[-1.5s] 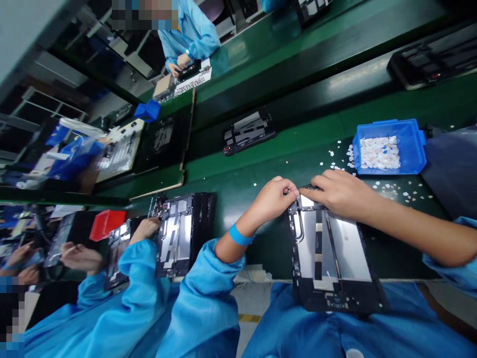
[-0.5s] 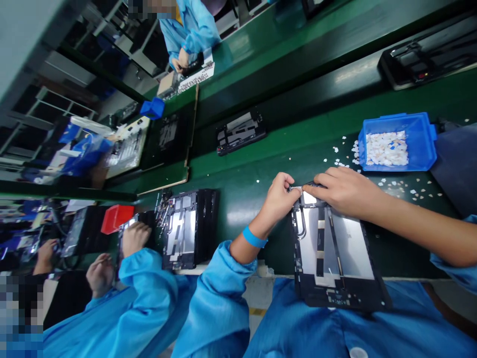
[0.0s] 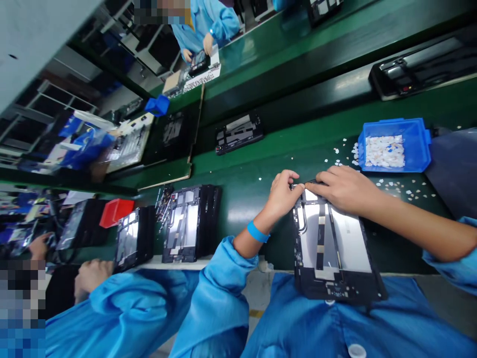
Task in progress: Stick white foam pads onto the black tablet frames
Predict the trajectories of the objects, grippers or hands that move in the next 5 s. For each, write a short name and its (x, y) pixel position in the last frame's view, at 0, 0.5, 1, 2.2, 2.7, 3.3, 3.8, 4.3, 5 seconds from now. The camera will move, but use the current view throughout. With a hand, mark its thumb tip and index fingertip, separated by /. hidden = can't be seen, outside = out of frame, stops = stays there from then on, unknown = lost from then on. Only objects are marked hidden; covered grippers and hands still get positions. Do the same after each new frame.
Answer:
black tablet frame: (333, 244) (321, 239) hidden (171, 230) stops
left hand: (300, 185)/(299, 177) (296, 237)/(280, 206) unknown
right hand: (319, 187)/(307, 185) (353, 252)/(344, 222) (338, 210)/(330, 201) (302, 193)/(302, 193) (308, 193)/(306, 198) (305, 198)/(307, 202) (332, 181)/(332, 184) (313, 183)/(314, 189) (306, 185)/(313, 193)

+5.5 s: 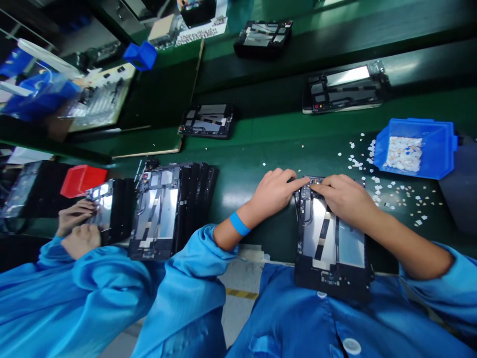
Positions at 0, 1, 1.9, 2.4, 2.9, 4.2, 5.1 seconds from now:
left hand: (294, 186)/(308, 180) (293, 189)/(306, 181) (333, 219)/(339, 211) (299, 192)/(299, 195) (303, 197)/(307, 195) (311, 179)/(311, 184) (310, 178)/(308, 173)
right hand: (326, 192)/(312, 188) outside/(471, 233) (467, 242)/(455, 242) (342, 192)/(331, 187) (330, 188)/(318, 180) stops

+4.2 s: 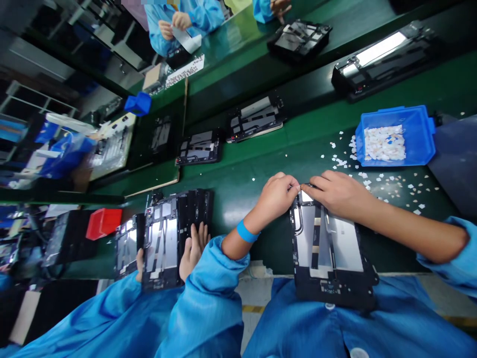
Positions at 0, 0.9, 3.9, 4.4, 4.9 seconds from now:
stack of black tablet frames: (199, 148) (199, 148) hidden hidden (243, 175)
left hand: (296, 188)/(298, 192) (297, 186)/(293, 182) unknown

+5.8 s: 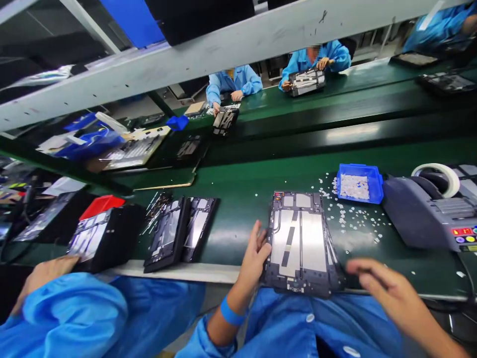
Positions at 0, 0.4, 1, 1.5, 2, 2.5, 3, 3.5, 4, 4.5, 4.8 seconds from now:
stack of black tablet frames: (300, 247) (312, 252) (314, 259) stops
black tablet frame: (299, 242) (312, 249) (314, 255) stops
left hand: (270, 241)/(264, 221) (289, 254)/(282, 224) (281, 212)/(288, 207) (283, 213)/(287, 216) (286, 218)/(284, 211) (283, 215)/(279, 203) stops
right hand: (352, 275)/(340, 262) (340, 257)/(341, 228) (340, 240)/(334, 217) (285, 209)/(281, 212) (285, 209)/(285, 211) (287, 206)/(284, 209) (288, 211)/(287, 211) (345, 183)/(349, 188) (289, 213)/(291, 219) (348, 186)/(348, 189) (292, 215)/(293, 219)

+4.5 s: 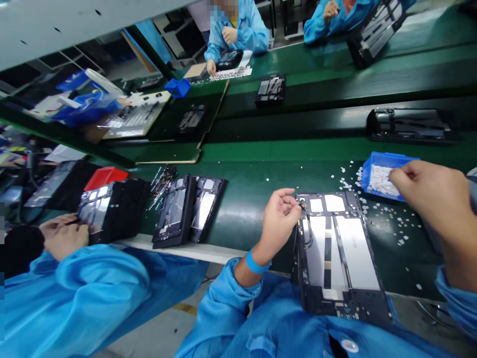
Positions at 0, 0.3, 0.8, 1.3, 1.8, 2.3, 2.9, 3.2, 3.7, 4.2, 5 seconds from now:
left hand: (300, 209)/(293, 193) (299, 210)/(295, 194) (301, 213)/(298, 194) (302, 212)/(299, 193) (304, 211)/(301, 193) (283, 205)/(288, 198) (294, 207)/(301, 199) (292, 209)/(300, 199) (289, 207)/(299, 198) (300, 202)/(299, 187) (328, 223)/(333, 211)
right hand: (385, 181)/(383, 184) (314, 211)/(313, 214) (351, 191)/(351, 195) (314, 211)/(314, 216) (353, 195)/(354, 199) (316, 198)/(318, 206) (311, 199)/(316, 207) (309, 197)/(315, 205) (316, 210)/(300, 206) outside (432, 245)/(422, 248)

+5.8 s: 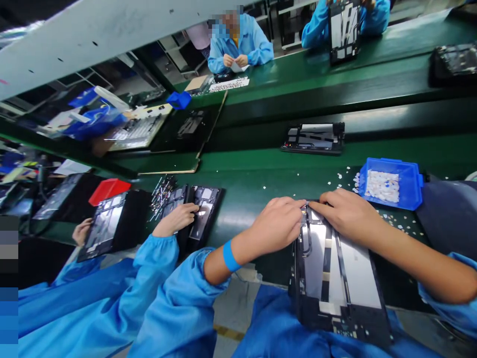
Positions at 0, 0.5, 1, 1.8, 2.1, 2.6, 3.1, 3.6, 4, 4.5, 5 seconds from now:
black tablet frame: (338, 271) (338, 271) (338, 271) (338, 271) (338, 271) (338, 271) (212, 216) (180, 220) stops
left hand: (299, 223)/(301, 224) (300, 212)/(302, 215) (305, 204)/(306, 207) (304, 206)/(303, 199) (304, 204)/(304, 197) (295, 227)/(293, 204) (194, 215)/(189, 196) (277, 222)/(284, 213) (296, 213)/(301, 215) (303, 218)/(304, 217) (303, 223)/(305, 226)
right hand: (323, 210)/(310, 205) (325, 210)/(312, 206) (326, 209)/(311, 205) (325, 210)/(311, 205) (327, 210)/(313, 206) (376, 225)/(364, 213) (344, 268)/(329, 233) (328, 216)/(318, 209) (321, 208)/(310, 205) (310, 213)/(308, 215) (311, 216)/(307, 219)

